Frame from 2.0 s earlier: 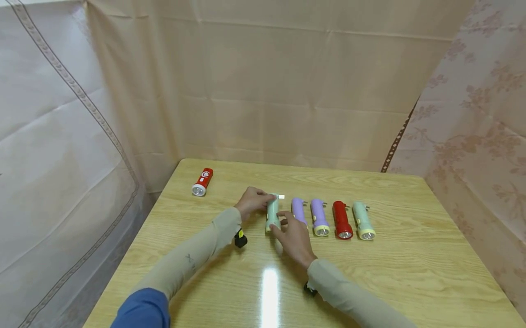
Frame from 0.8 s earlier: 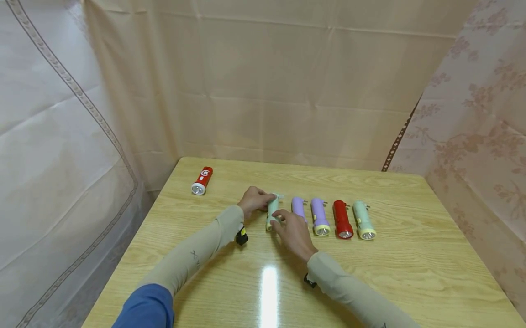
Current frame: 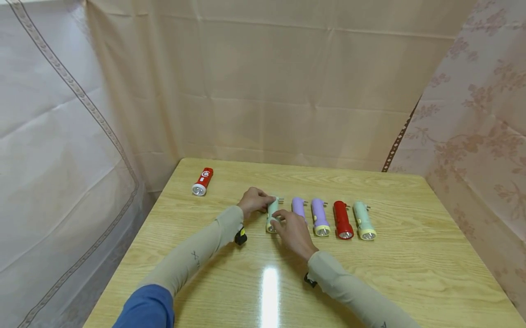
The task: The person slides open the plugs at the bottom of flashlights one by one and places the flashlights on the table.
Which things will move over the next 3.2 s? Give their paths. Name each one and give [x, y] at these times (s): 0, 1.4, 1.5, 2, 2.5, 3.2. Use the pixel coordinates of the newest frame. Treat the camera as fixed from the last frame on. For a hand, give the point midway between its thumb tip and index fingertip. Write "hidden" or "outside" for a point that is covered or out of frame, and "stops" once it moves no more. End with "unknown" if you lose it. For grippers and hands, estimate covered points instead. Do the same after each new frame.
left hand: [274, 200] [254, 195] [252, 195] [238, 190] [216, 176] [197, 169]
right hand: [272, 218] [262, 213] [259, 213] [245, 216] [230, 213] [222, 207]

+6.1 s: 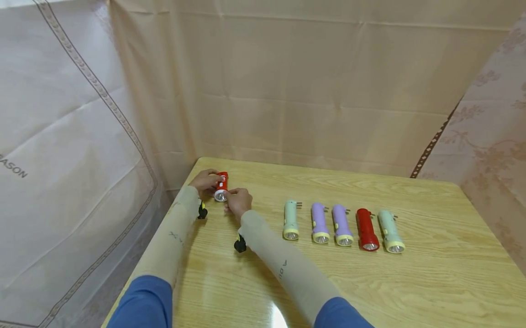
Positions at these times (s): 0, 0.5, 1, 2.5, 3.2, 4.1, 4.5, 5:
red flashlight with white rim: [221, 186] [221, 186] [222, 187] [239, 204] [256, 218] [266, 229] stops
left hand: [222, 176] [219, 175] [221, 176] [237, 189] [255, 202] [265, 211] [261, 212] [262, 216]
right hand: [225, 193] [227, 191] [227, 194] [245, 214] [262, 231] [268, 243] [264, 241] [263, 241]

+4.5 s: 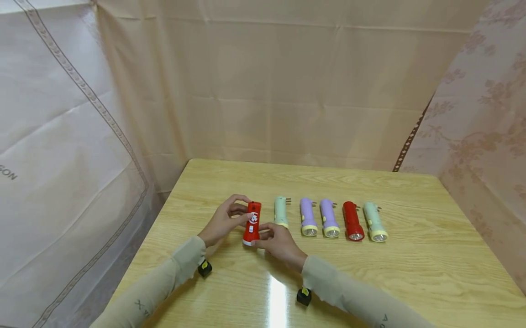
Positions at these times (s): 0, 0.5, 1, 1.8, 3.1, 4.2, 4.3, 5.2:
left hand: [251, 208] [252, 212] [252, 221] [245, 223] [239, 214] [241, 212] stops

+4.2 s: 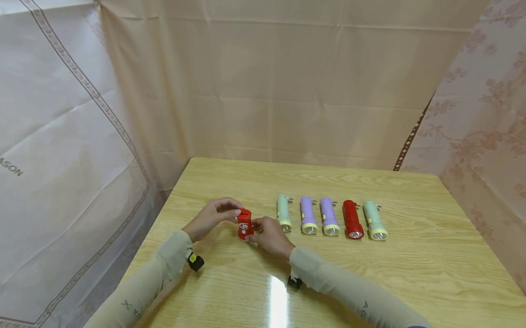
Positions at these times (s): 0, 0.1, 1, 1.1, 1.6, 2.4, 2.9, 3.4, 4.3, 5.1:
red flashlight with white rim: [245, 225] [245, 225] [245, 225] [245, 225] [245, 225] [242, 225] [243, 220] [249, 211] [256, 208] [256, 210]
left hand: [242, 210] [242, 210] [244, 212] [244, 213] [244, 213] [242, 212] [243, 204] [251, 195] [257, 195] [257, 198]
right hand: [247, 232] [247, 232] [247, 232] [247, 232] [247, 232] [245, 232] [245, 230] [249, 223] [257, 213] [255, 218]

